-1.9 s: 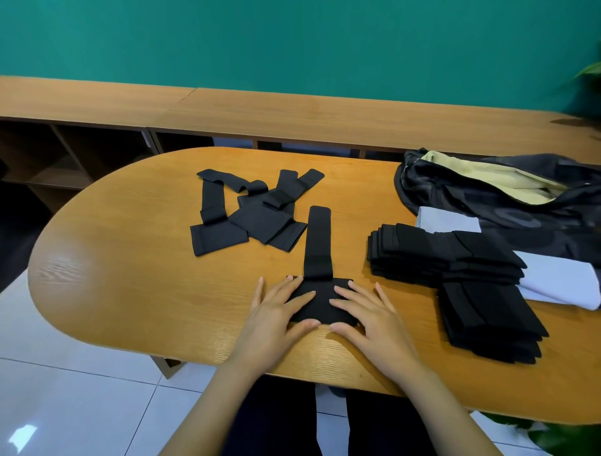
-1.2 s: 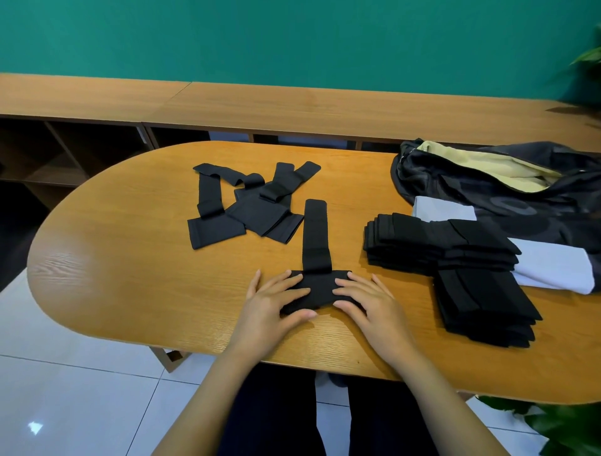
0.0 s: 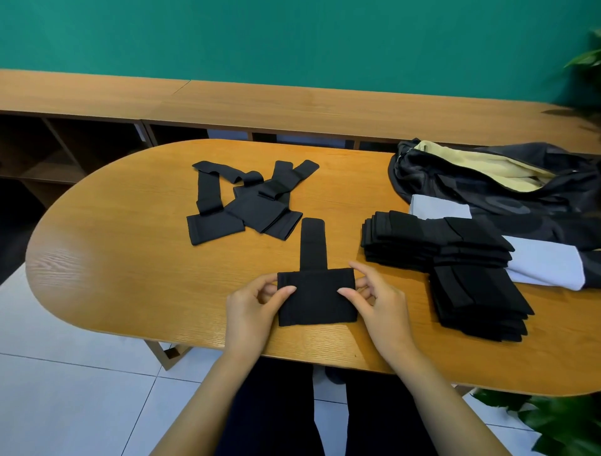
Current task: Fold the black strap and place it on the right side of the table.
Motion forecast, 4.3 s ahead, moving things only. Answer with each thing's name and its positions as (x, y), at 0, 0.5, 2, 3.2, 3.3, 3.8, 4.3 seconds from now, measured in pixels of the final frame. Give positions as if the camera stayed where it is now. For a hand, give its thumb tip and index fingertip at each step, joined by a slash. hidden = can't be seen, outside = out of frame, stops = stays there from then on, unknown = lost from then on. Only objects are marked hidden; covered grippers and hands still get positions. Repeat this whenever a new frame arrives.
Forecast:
left hand: (292, 288)/(285, 273) (294, 287)/(283, 265) (315, 319)/(314, 293) (291, 295)/(276, 257) (291, 296)/(272, 254) (299, 292)/(291, 265) (308, 289)/(309, 262)
right hand: (340, 290)/(346, 259) (336, 290)/(346, 266) (327, 315)/(318, 292) (337, 290)/(342, 259) (335, 289)/(342, 258) (344, 286)/(347, 268) (327, 298)/(328, 267)

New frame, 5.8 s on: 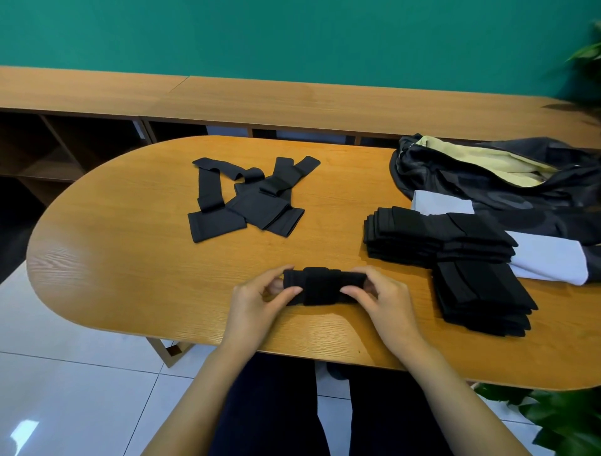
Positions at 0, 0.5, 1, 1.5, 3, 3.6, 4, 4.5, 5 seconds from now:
black wrist strap: (322, 286) (319, 289) (351, 287) (401, 285) (410, 287) stops
black wrist strap: (257, 206) (257, 206) (257, 206) (257, 206) (259, 207) (297, 222) (307, 238) (314, 275) (316, 282)
left hand: (299, 291)/(292, 261) (299, 286)/(293, 262) (332, 290)/(337, 276) (379, 290)/(390, 273) (261, 247)/(272, 231) (256, 244)/(259, 231) (269, 246)/(268, 229) (290, 264)/(286, 238) (304, 300)/(304, 280)
right hand: (342, 289)/(342, 271) (336, 280)/(343, 258) (354, 297)/(361, 292) (399, 301)/(410, 296) (274, 233)/(274, 225) (308, 236)/(318, 234) (300, 271)/(303, 240) (323, 303)/(323, 286) (332, 300)/(328, 289)

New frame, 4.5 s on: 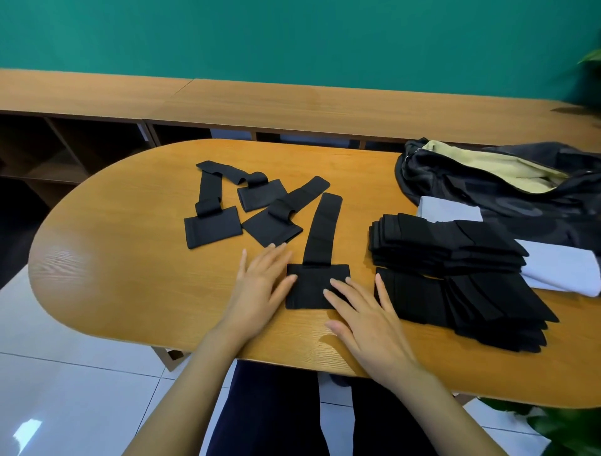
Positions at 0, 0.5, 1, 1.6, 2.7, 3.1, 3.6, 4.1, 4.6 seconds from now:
black wrist strap: (317, 284) (320, 291) (320, 295) (322, 295) (327, 297) (321, 294) (318, 302) (319, 307) (323, 308)
left hand: (293, 272)/(289, 245) (307, 310)/(308, 289) (303, 306)/(304, 293) (307, 312)/(304, 293) (303, 290)/(298, 265) (298, 271)/(291, 251) (316, 328)/(312, 284) (309, 325)/(313, 300) (307, 310)/(310, 296)
right hand: (327, 313)/(327, 295) (336, 311)/(332, 298) (338, 323)/(335, 300) (344, 311)/(339, 298) (357, 291)/(359, 277) (344, 279)/(352, 263) (321, 323)/(320, 294) (330, 330)/(321, 297) (338, 305)/(330, 296)

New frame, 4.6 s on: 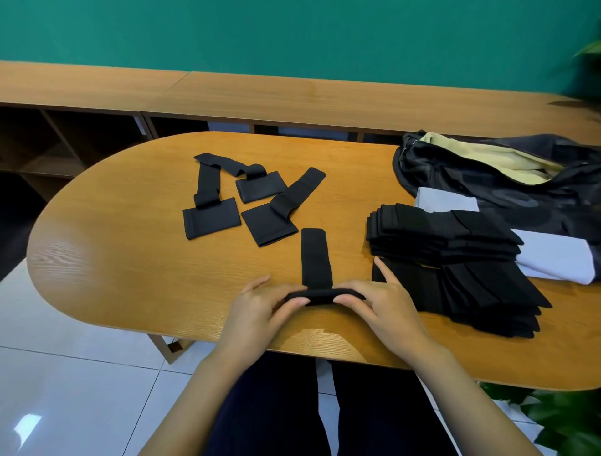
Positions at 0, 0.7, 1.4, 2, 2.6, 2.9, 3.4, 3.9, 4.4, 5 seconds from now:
black wrist strap: (321, 294) (320, 292) (309, 296) (313, 303) (319, 289) (317, 281) (309, 282) (315, 280) (372, 263) (421, 282)
left hand: (306, 296)/(308, 284) (300, 284)/(289, 252) (294, 284)/(299, 262) (307, 329)/(306, 284) (305, 314)/(302, 278) (295, 290)/(287, 256) (306, 297)/(297, 270) (309, 297)/(303, 271) (344, 261)/(342, 246) (396, 294)/(376, 253)
right hand: (336, 291)/(328, 284) (328, 272)/(338, 268) (316, 288)/(310, 265) (321, 327)/(317, 283) (342, 290)/(330, 273) (340, 274)/(339, 261) (320, 287)/(316, 265) (332, 293)/(328, 279) (387, 264)/(384, 254) (426, 293)/(431, 288)

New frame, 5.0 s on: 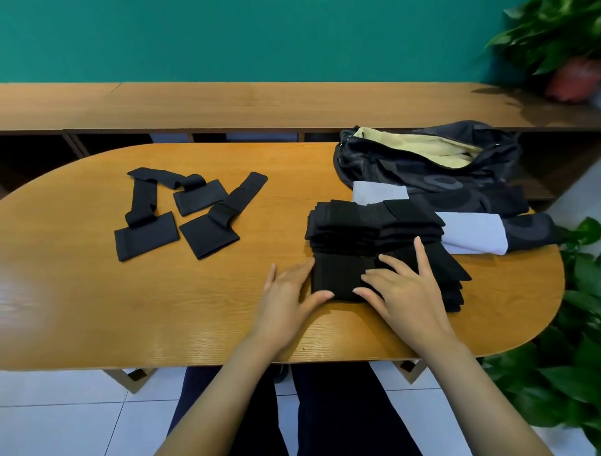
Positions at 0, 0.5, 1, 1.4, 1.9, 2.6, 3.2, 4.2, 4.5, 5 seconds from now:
black wrist strap: (344, 275) (326, 272) stops
black wrist strap: (209, 233) (209, 233) (222, 247) (231, 256) (235, 267) (242, 297) (242, 295) (240, 281) (244, 285) (239, 287)
left hand: (331, 289)/(313, 251) (260, 266)/(256, 250) (209, 264)/(215, 247) (212, 268)/(218, 255) (226, 283)/(225, 266) (230, 317)/(231, 305) (223, 314)/(226, 299) (210, 278)/(202, 254) (216, 276)/(205, 251) (235, 314)/(231, 270)
right hand: (359, 284)/(367, 278) (299, 279)/(305, 277) (236, 280)/(234, 263) (242, 285)/(244, 257) (237, 288)/(238, 259) (247, 322)/(248, 298) (251, 313)/(253, 295) (248, 274)/(250, 251) (247, 272)/(253, 244) (236, 300)/(237, 268)

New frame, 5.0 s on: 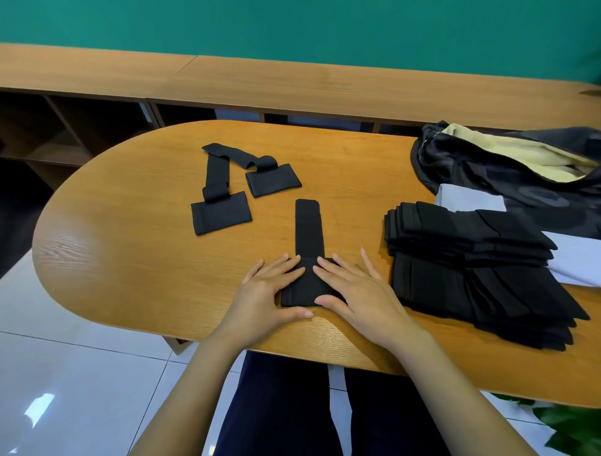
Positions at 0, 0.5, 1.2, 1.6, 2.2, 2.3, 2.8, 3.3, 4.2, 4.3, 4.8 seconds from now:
black wrist strap: (310, 279) (312, 278) (314, 280) (313, 273) (314, 278) (314, 278) (314, 281) (314, 279) (314, 257) (314, 257) (314, 266)
left hand: (314, 310)/(305, 261) (306, 292)/(306, 272) (299, 284)/(295, 261) (298, 268)/(285, 237) (300, 267)/(289, 245) (300, 266)/(289, 246) (313, 306)/(308, 261) (308, 296)/(306, 270) (301, 255)/(295, 226) (300, 253)/(296, 224) (312, 289)/(308, 252)
right hand: (315, 295)/(311, 260) (320, 298)/(315, 268) (327, 286)/(329, 267) (324, 274)/(334, 244) (328, 275)/(342, 257) (330, 275)/(342, 257) (321, 303)/(322, 271) (325, 300)/(325, 275) (329, 256)/(336, 227) (328, 257)/(336, 227) (318, 287)/(319, 252)

